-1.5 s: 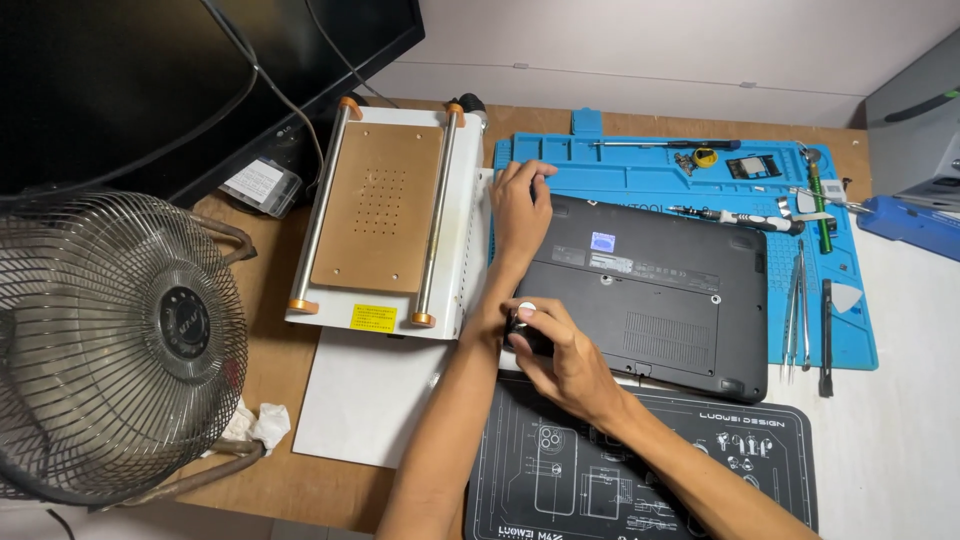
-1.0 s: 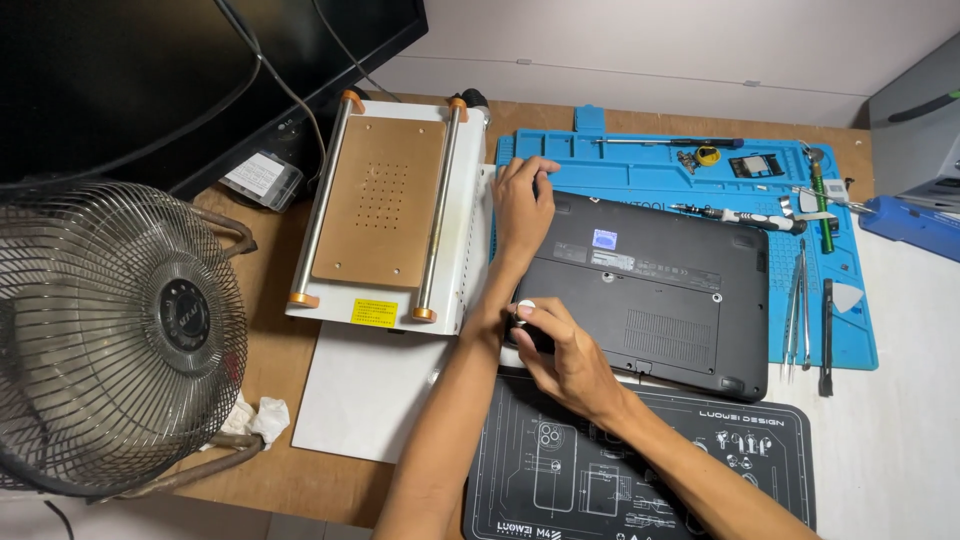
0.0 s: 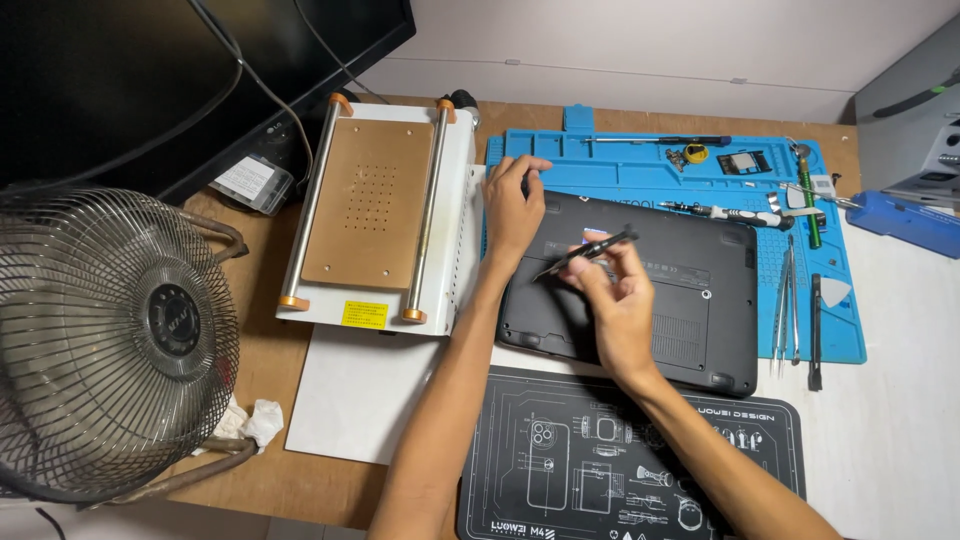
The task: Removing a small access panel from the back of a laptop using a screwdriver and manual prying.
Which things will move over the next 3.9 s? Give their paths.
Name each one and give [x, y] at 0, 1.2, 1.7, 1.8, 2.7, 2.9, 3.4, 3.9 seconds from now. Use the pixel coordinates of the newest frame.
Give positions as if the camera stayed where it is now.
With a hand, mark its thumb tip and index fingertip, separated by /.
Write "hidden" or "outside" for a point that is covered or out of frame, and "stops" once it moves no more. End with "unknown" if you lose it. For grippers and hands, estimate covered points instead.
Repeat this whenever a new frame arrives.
black precision screwdriver with silver cap: [588, 252] [642, 233] stops
left hand: [534, 173]/[550, 170] [595, 206]/[596, 206] [583, 187]/[586, 190] [547, 161]/[554, 163] [523, 168]/[531, 166] [519, 174]/[530, 172] [518, 178]/[534, 174] [522, 179]/[535, 178]
right hand: [576, 264]/[590, 235] [645, 233]/[651, 223] stops

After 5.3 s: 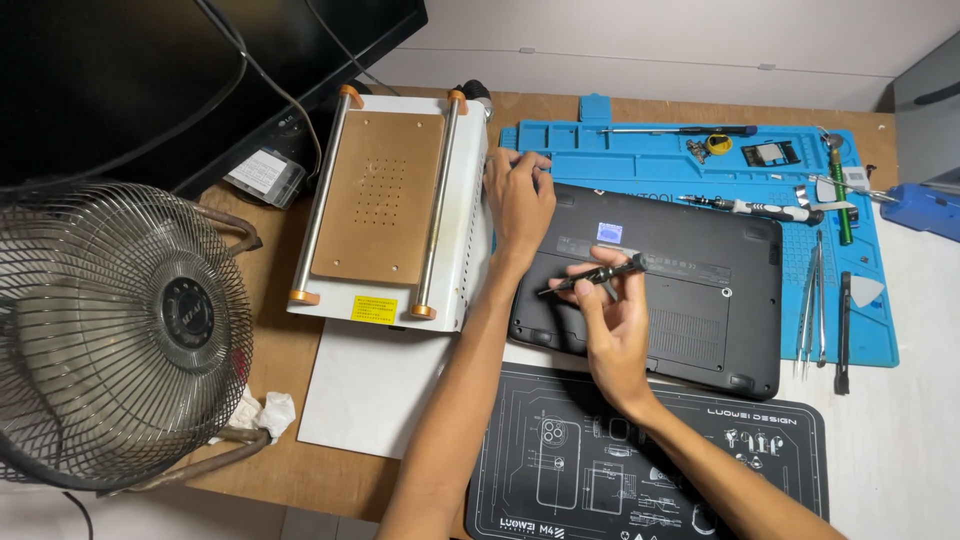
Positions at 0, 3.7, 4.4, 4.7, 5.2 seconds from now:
black precision screwdriver with silver cap: [597, 276] [517, 317] [524, 313] [521, 313] [516, 318]
right hand: [583, 281]/[598, 249] [509, 332]/[523, 309] [519, 329]/[525, 296] stops

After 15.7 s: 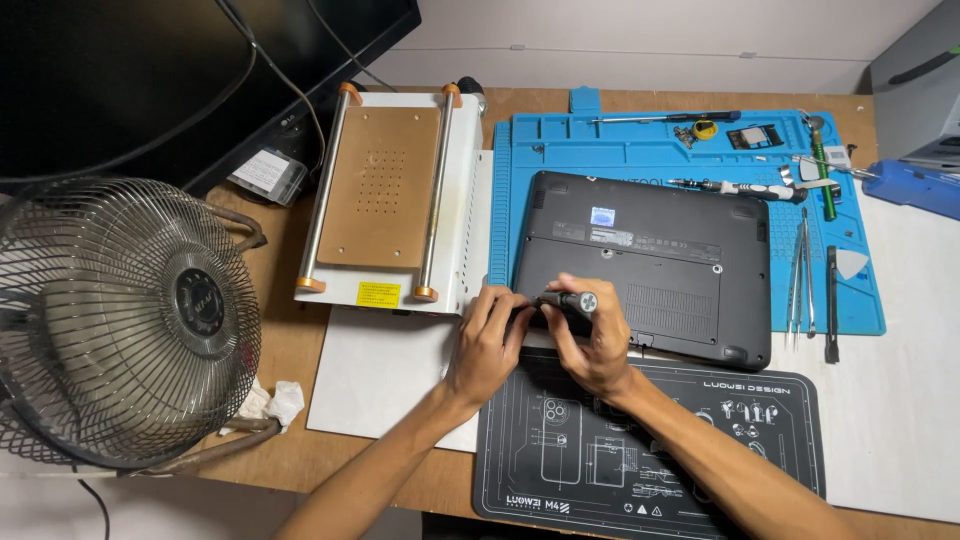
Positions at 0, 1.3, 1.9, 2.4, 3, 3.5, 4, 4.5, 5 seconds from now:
black precision screwdriver with silver cap: [567, 301] [561, 347] [564, 344] [577, 341] [732, 307] [666, 299] [638, 296] [626, 304] [626, 306]
left hand: [529, 308]/[527, 308] [534, 172]/[530, 179] [537, 194]/[539, 178] [319, 467]/[325, 449] [173, 474]/[166, 474] [172, 455]/[169, 461] [187, 442]/[179, 457] [329, 483]/[324, 471] [583, 246]/[597, 241]
right hand: [549, 305]/[572, 277] [540, 349]/[537, 345] [544, 338]/[539, 334] [556, 341]/[559, 333] [701, 304]/[694, 284] [646, 307]/[644, 291] [621, 311]/[618, 276] [610, 325]/[647, 295] [606, 321]/[641, 302]

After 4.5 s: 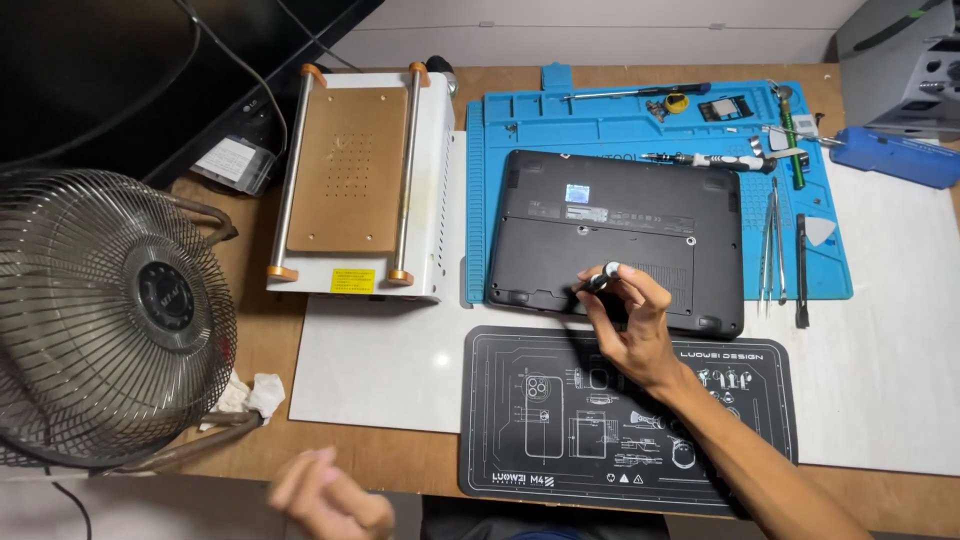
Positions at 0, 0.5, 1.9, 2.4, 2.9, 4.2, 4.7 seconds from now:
left hand: [309, 468]/[304, 457] [558, 223]/[571, 217] [579, 169]/[567, 155] [580, 165]/[563, 152] stops
right hand: [587, 301]/[621, 269] [583, 297]/[616, 276] [569, 293]/[596, 276] [574, 295]/[600, 279] [574, 295]/[601, 279] [582, 294]/[600, 275] [577, 294]/[595, 272]

